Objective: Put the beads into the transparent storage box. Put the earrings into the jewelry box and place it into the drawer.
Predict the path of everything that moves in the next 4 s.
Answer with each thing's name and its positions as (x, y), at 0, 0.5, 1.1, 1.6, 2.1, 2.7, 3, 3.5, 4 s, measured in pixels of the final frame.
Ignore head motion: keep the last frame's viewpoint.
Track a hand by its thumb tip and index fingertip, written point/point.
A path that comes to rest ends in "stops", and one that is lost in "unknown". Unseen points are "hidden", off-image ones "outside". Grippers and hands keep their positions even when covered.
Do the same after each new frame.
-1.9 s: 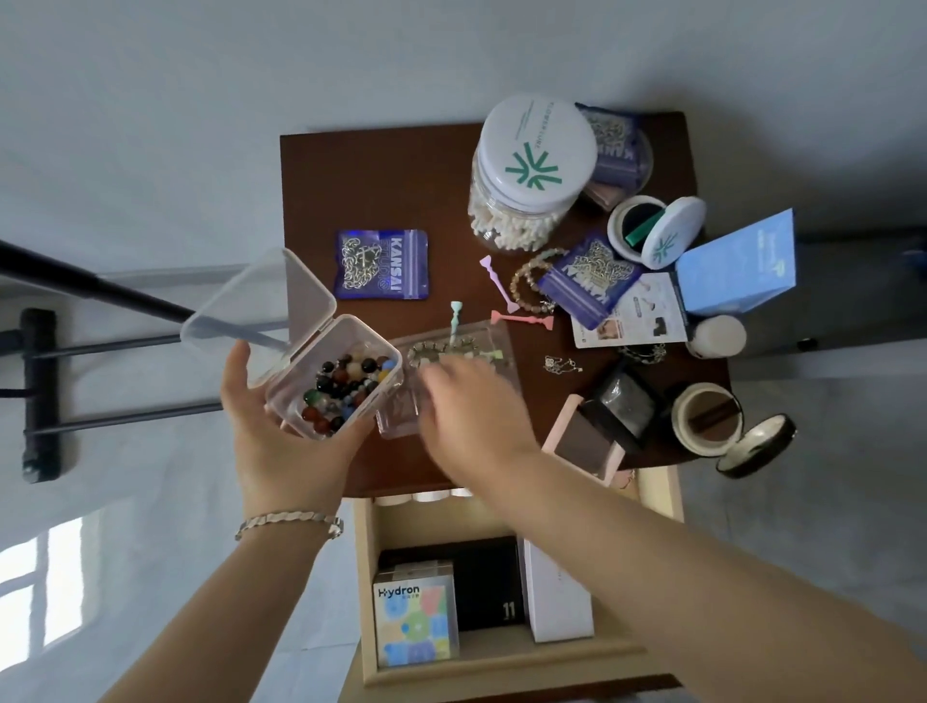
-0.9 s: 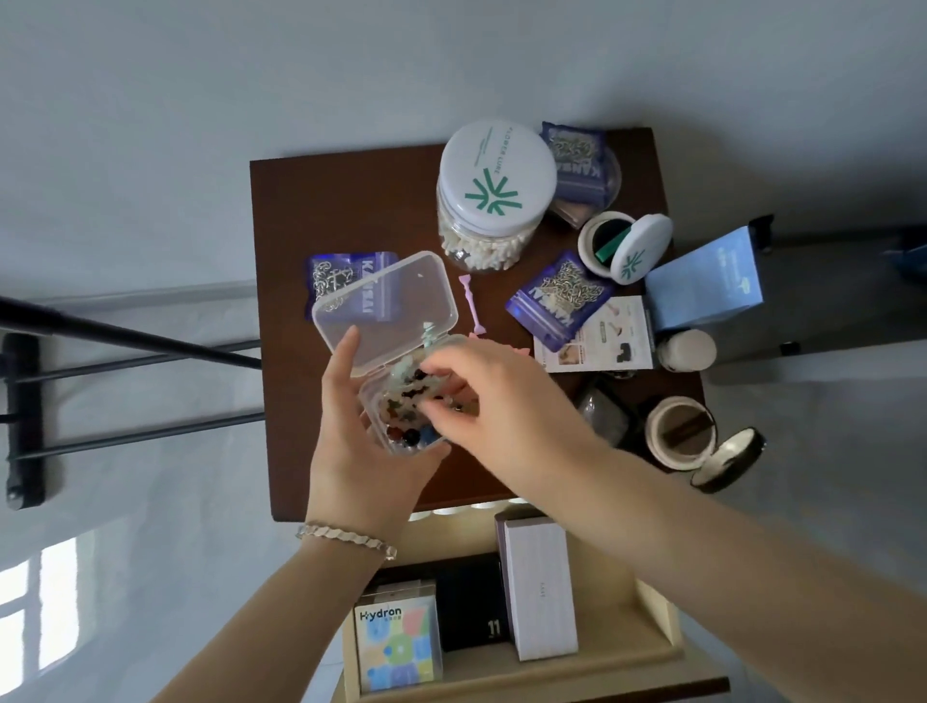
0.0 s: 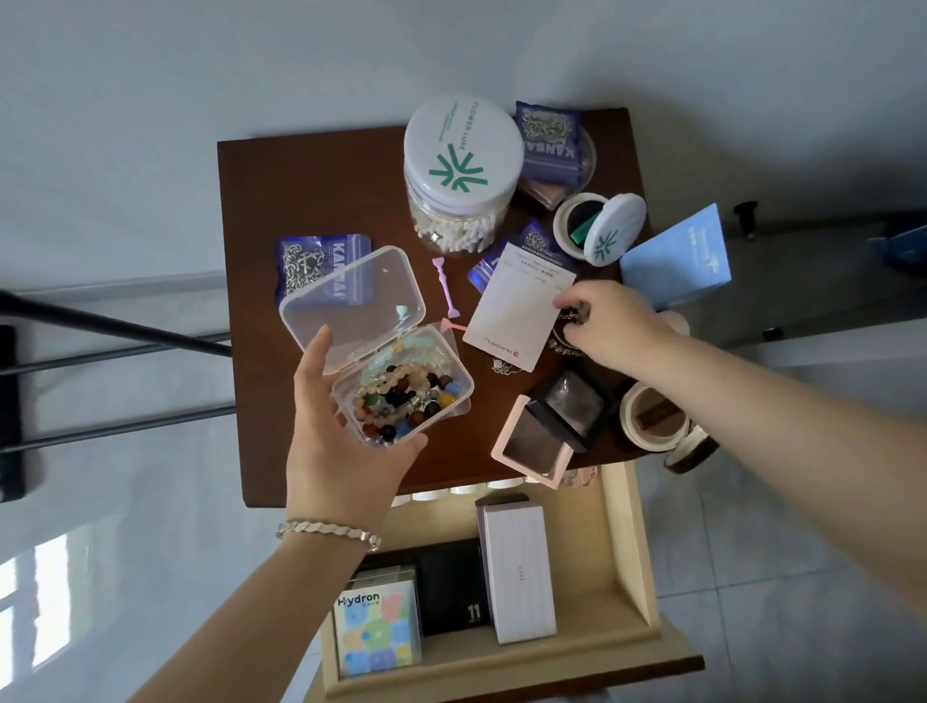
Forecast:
clear hinged storage box: (401, 386) (398, 397) (423, 387) (423, 388) (428, 390) (397, 433) (323, 428) (263, 348) (256, 360)
black bead bracelet: (571, 326) (557, 327) (489, 349) (420, 437) (432, 410) hidden hidden hidden hidden
black frame jewelry box: (571, 404) (571, 404) (571, 404) (571, 404) (571, 404) (571, 404) (571, 404) (554, 409) (511, 389)
left hand: (428, 438)/(338, 329) (427, 447)/(335, 340) (450, 440)/(373, 333) (459, 457)/(391, 342) (458, 449)/(316, 320) (419, 494)/(363, 392) (361, 471)/(277, 388) (307, 381)/(209, 337) (462, 409)/(477, 407)
right hand: (570, 320)/(552, 299) (555, 335)/(563, 296) (511, 310)/(515, 295) (450, 429)/(427, 416) (517, 333)/(508, 340) (374, 447)/(412, 389) (320, 446)/(368, 373) (518, 415)/(526, 398) (510, 455)/(519, 431)

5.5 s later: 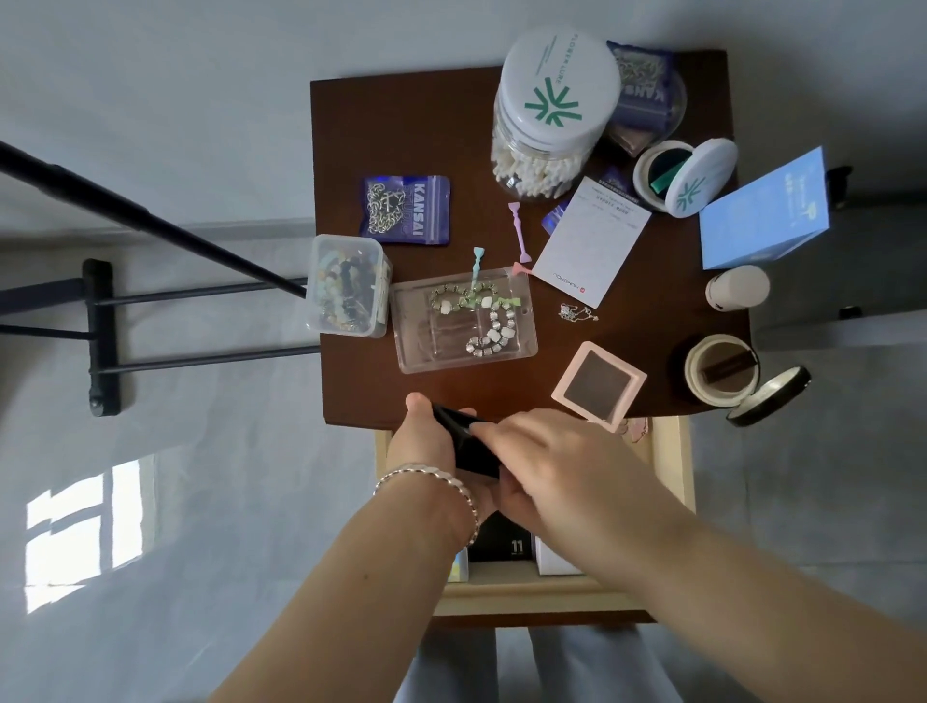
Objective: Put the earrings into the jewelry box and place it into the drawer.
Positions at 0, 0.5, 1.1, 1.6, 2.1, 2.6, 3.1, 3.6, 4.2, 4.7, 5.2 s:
black frame jewelry box: (466, 439) (472, 446) (475, 459) (472, 477) (486, 441) (501, 439) (507, 463) (449, 476) (394, 423) (407, 378) (433, 368)
white bead bracelet: (494, 330) (494, 330) (494, 330) (494, 330) (494, 330) (494, 330) (494, 330) (494, 330) (482, 344) (401, 382) (418, 381)
left hand: (432, 384)/(476, 410) (419, 378)/(470, 411) (413, 384)/(464, 419) (415, 398)/(459, 437) (534, 405)/(498, 402) (525, 367)/(518, 409) (536, 417)/(515, 436) (428, 363)/(496, 417) (308, 363)/(413, 376) (315, 333)/(429, 325) (333, 317)/(460, 316)
right hand: (507, 484)/(475, 434) (494, 506)/(474, 454) (487, 503)/(432, 352) (465, 511)/(408, 384) (507, 463)/(458, 364) (500, 449)/(491, 470) (512, 477)/(483, 470) (476, 435)/(507, 455) (506, 330)/(494, 307) (420, 396)/(412, 387) (417, 370)/(423, 352)

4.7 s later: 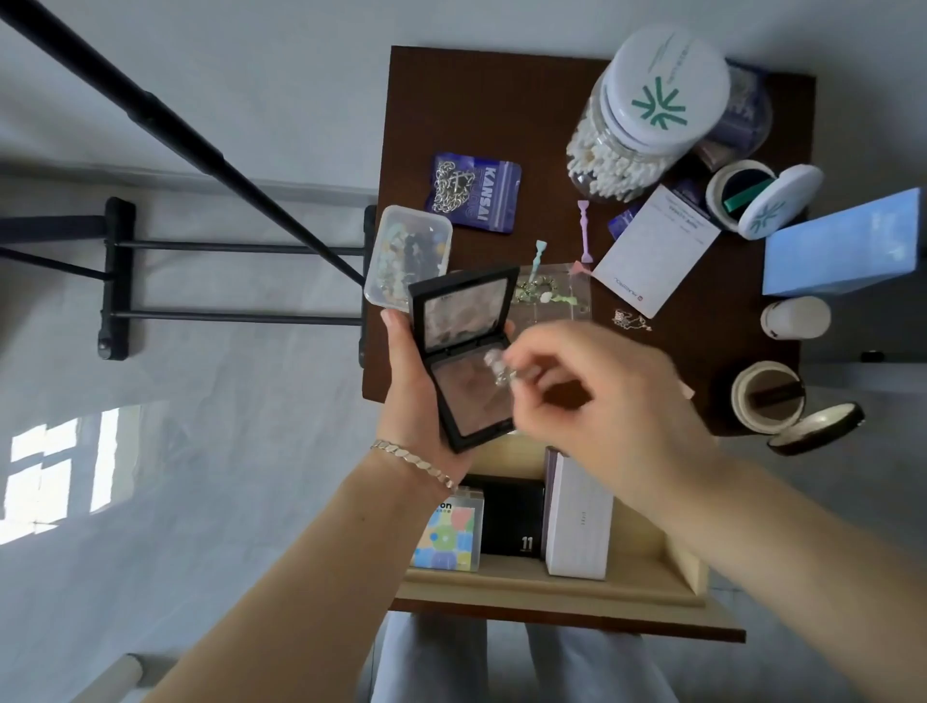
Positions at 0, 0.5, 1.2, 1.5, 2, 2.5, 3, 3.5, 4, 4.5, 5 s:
black frame jewelry box: (469, 362) (505, 357) (440, 353) (443, 355) (449, 347) (481, 331) (489, 332) (517, 353) (543, 386) (545, 375) (546, 375)
white bead bracelet: (500, 367) (504, 367) (444, 364) (447, 365) (454, 357) (485, 340) (494, 339) hidden hidden hidden hidden
gray-green bead bracelet: (533, 288) (533, 288) (533, 288) (524, 295) (558, 306) (534, 368) (501, 375) hidden hidden hidden hidden
left hand: (394, 304)/(506, 312) (422, 291)/(550, 308) (357, 295)/(464, 289) (362, 299)/(463, 290) (363, 303)/(460, 298) (395, 286)/(504, 286) (412, 289)/(525, 294) (495, 331)/(515, 291) (489, 378)/(529, 395) (512, 386)/(533, 392) (517, 388)/(530, 391)
right hand: (515, 383)/(505, 373) (504, 356)/(509, 339) (564, 296)/(568, 291) (547, 296)/(538, 260) (553, 312)/(564, 299) (550, 360)/(550, 350) (529, 380)/(513, 370) (563, 367)/(548, 341) (569, 387)/(546, 394) (573, 380)/(542, 395) (575, 385)/(543, 378)

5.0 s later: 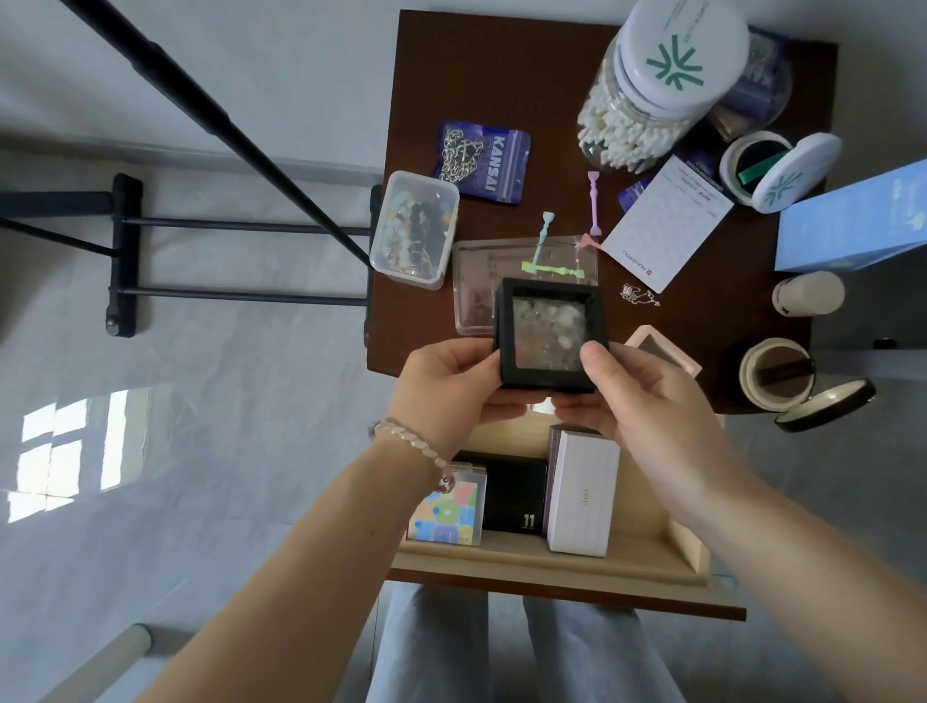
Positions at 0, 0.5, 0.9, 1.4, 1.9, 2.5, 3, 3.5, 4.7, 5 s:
black frame jewelry box: (549, 335) (533, 343) (502, 461) (446, 430) (454, 420) stops
pink frame jewelry box: (663, 355) (663, 355) (663, 355) (663, 355) (663, 355) (640, 347) (681, 367) (662, 399) (619, 388) (553, 344)
left hand: (519, 352)/(532, 355) (521, 383)/(527, 370) (423, 455)/(421, 446) (409, 436)/(407, 421) (431, 402)/(445, 396) (645, 315)/(626, 303) (738, 337)/(715, 324) (722, 366)/(689, 363) (635, 343)/(657, 381) (547, 304)/(571, 331)
right hand: (578, 345)/(546, 341) (552, 362)/(559, 337) (507, 458)/(513, 470) (458, 429)/(470, 454) (499, 410)/(496, 417) (623, 343)/(634, 340) (690, 354)/(664, 374) (683, 387)/(673, 399) (699, 316)/(657, 313) (644, 307)/(649, 288)

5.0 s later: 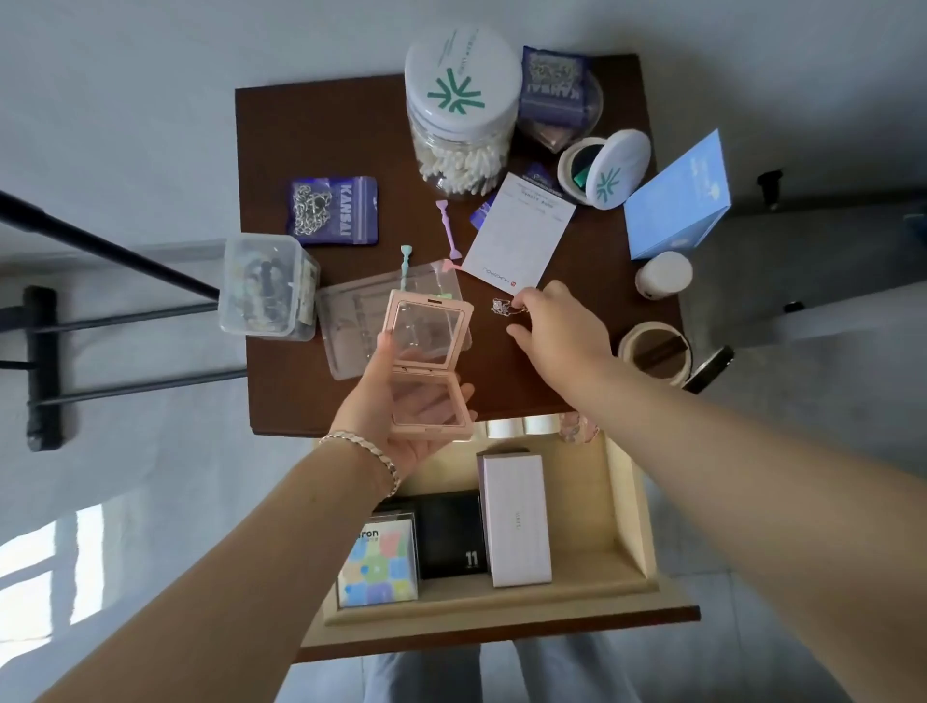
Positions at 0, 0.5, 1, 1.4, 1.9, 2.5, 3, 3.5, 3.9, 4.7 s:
pink frame jewelry box: (427, 370) (426, 366) (408, 349) (470, 327) (537, 329) (542, 337) (561, 376) (512, 437) (419, 498) (418, 472)
silver earrings: (505, 307) (507, 317) (519, 306) (541, 289) (532, 376) (545, 381) (529, 417) (516, 448) (421, 498) (417, 479)
left hand: (397, 331)/(439, 354) (395, 327)/(433, 344) (377, 313)/(414, 326) (412, 286)/(479, 292) (471, 280)/(551, 282) (487, 282)/(551, 287) (509, 338)/(529, 345) (503, 450)/(499, 456) (340, 492)/(347, 483) (373, 510)/(395, 469)
right hand: (512, 316)/(518, 297) (520, 336)/(528, 340) (500, 311)/(509, 312) (519, 317)/(527, 305) (545, 334)/(541, 326) (634, 296)/(587, 318) (610, 351)/(553, 366) (528, 441)/(516, 426) (440, 487)/(437, 494) (427, 494)/(429, 485)

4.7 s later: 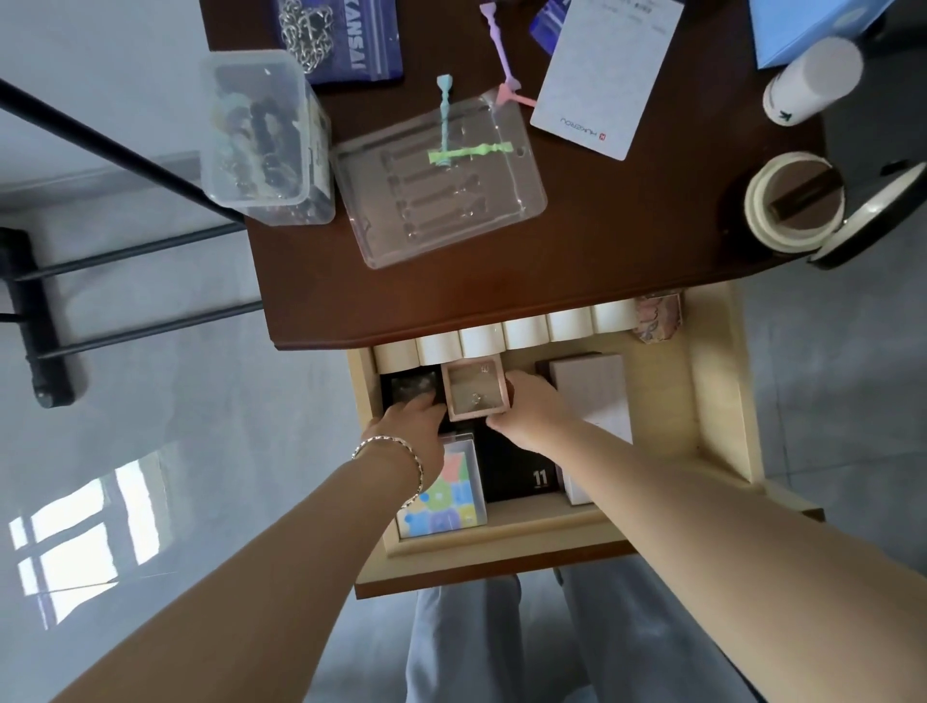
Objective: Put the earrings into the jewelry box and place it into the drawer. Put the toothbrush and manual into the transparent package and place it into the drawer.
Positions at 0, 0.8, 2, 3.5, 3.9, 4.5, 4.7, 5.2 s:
transparent blister package: (439, 180) (439, 180) hidden hidden hidden (588, 48) (458, 135) (427, 173)
left hand: (429, 433)/(447, 387) (456, 324)/(472, 313) unknown
right hand: (489, 412)/(487, 402) (561, 344)/(532, 347) unknown

